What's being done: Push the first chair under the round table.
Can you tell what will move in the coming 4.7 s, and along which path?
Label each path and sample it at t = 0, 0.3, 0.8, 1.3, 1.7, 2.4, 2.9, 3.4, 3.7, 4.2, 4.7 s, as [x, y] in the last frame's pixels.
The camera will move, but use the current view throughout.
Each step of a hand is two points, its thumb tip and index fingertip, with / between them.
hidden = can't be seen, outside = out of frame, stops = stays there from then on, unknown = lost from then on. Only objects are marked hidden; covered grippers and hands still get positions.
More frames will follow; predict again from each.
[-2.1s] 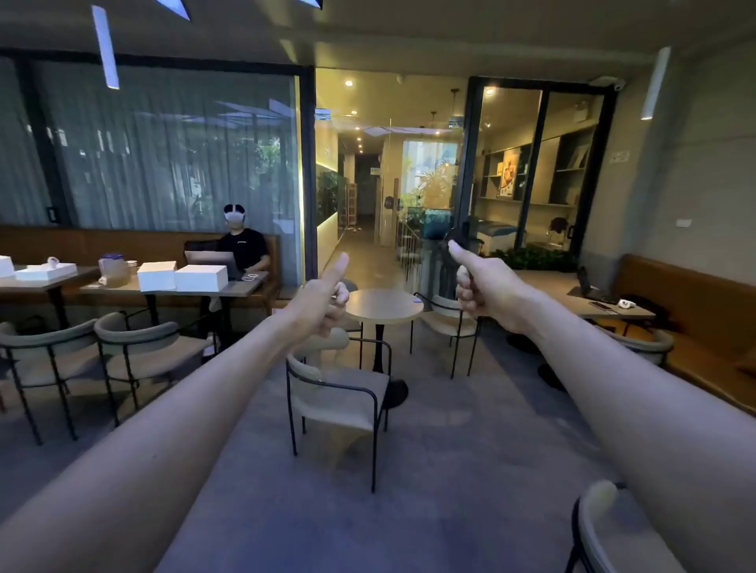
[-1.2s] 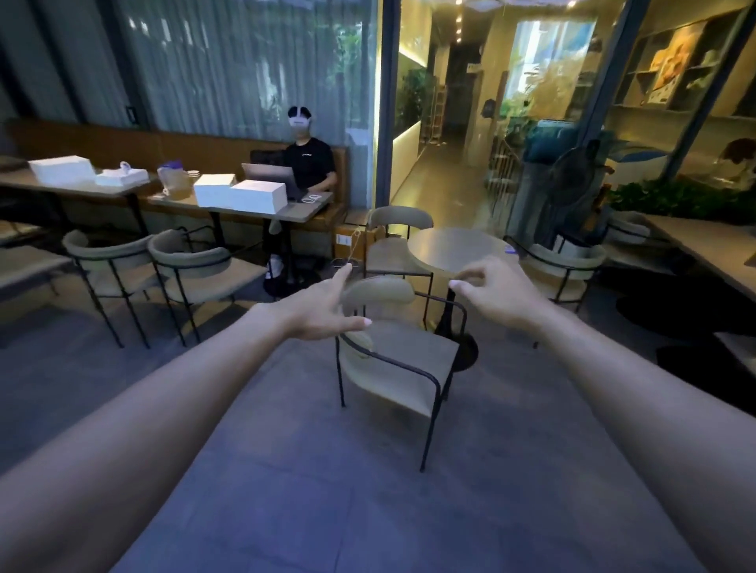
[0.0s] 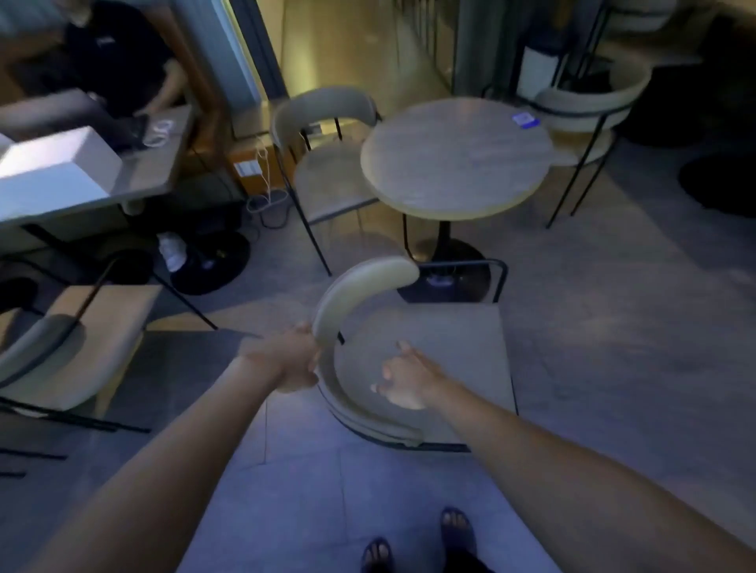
beige padded chair with black frame: [413, 357] [417, 359] [421, 355] [414, 360] [430, 387] [463, 412] [454, 384] [450, 332] [448, 317] [443, 302] [440, 300]
left hand: [318, 373]/[319, 349] [318, 407]/[344, 353] [319, 385]/[334, 368] [324, 405]/[334, 386] [417, 500]/[414, 493] [449, 532]/[419, 486] [440, 481]/[403, 440] [427, 388]/[406, 323] [418, 361]/[394, 306] [409, 348]/[387, 310] [407, 343]/[391, 296]
right hand: [372, 384]/[390, 379] [329, 425]/[350, 399] [337, 408]/[340, 396] [339, 438]/[346, 420] [458, 488]/[436, 472] [514, 525]/[499, 503] [512, 477]/[490, 459] [491, 396]/[491, 381] [477, 376]/[477, 377] [448, 366]/[463, 336] [431, 357]/[441, 354]

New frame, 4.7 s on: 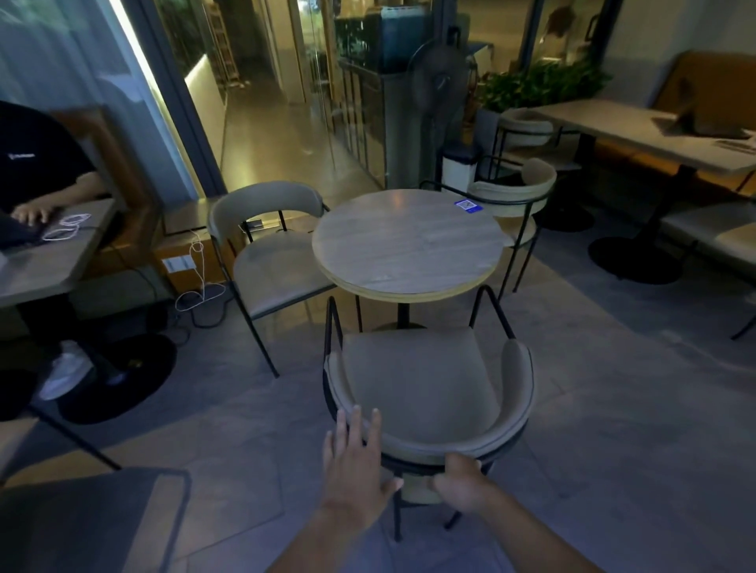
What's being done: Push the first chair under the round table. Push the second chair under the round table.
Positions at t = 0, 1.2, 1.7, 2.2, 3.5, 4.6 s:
beige padded chair with black frame: [423, 396] [508, 289] stops
beige padded chair with black frame: [515, 210] [515, 210] [515, 210] [515, 210] [515, 210] [501, 188]
left hand: [402, 468]/[373, 401] [491, 380]/[447, 285] unknown
right hand: [433, 482]/[441, 473] [498, 379]/[529, 329] unknown

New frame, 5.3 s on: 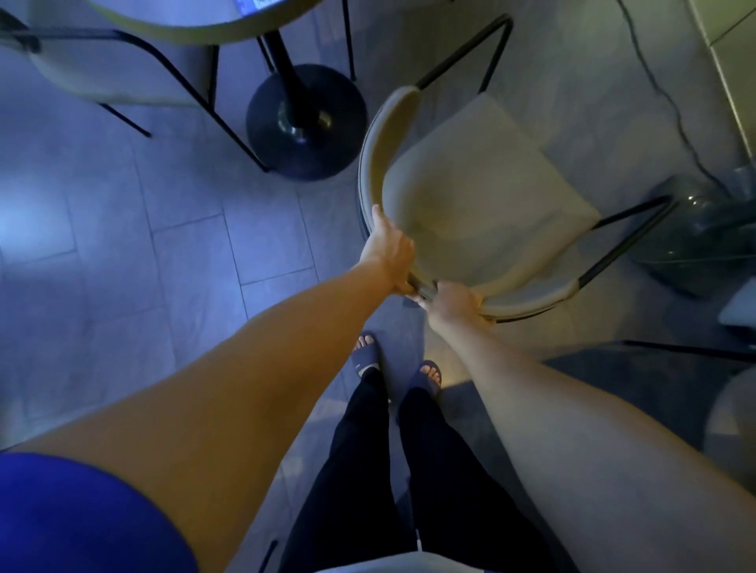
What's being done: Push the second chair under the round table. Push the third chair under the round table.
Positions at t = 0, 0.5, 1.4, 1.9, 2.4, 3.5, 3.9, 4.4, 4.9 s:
beige padded chair with black frame: [475, 213] [387, 213] [360, 228] [406, 200] [420, 188] [370, 150] [368, 151] [343, 158] [343, 158]
left hand: [422, 294]/[394, 247] [429, 326]/[367, 297] [411, 316]/[344, 303] [554, 215]/[473, 235] [603, 178]/[518, 210] [507, 120]/[427, 129] [513, 121]/[429, 134] outside outside
right hand: [427, 304]/[437, 300] [446, 301]/[435, 297] [441, 285]/[423, 280] [560, 177]/[538, 184] [598, 140]/[580, 151] [513, 81]/[499, 96] [518, 93]/[498, 91] outside outside

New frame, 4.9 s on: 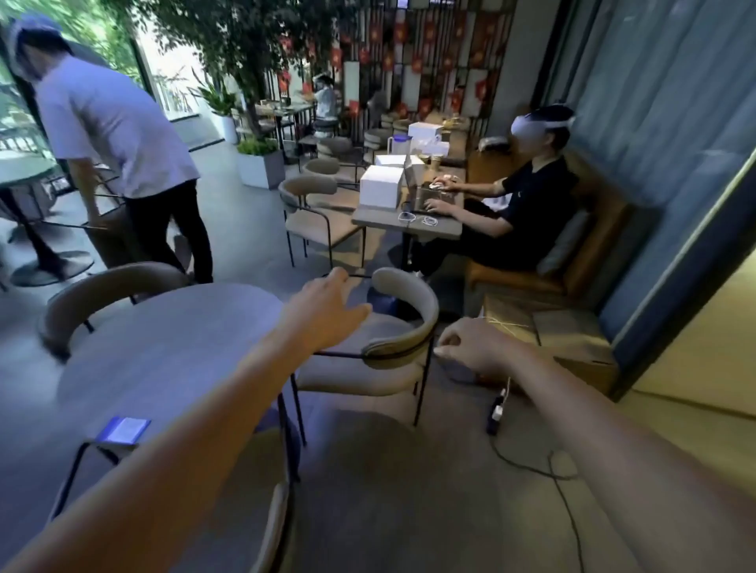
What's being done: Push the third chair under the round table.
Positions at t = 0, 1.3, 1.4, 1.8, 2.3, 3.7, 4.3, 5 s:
beige padded chair with black frame: [369, 345] [369, 345] [369, 345] [369, 345] [369, 342] [368, 360] [360, 359] [324, 361]
left hand: [367, 307]/[346, 282] [429, 240]/[412, 228] [419, 246]/[400, 236] [410, 263]/[387, 265] [438, 290]/[407, 297] [443, 298]/[423, 309] [432, 289]/[420, 310] [396, 301]/[381, 314]
right hand: [434, 353]/[438, 358] [436, 226]/[430, 224] [423, 229]/[418, 230] [410, 248]/[402, 250] [439, 274]/[417, 274] [424, 282]/[412, 290] [417, 284]/[411, 292] [378, 278]/[377, 281]

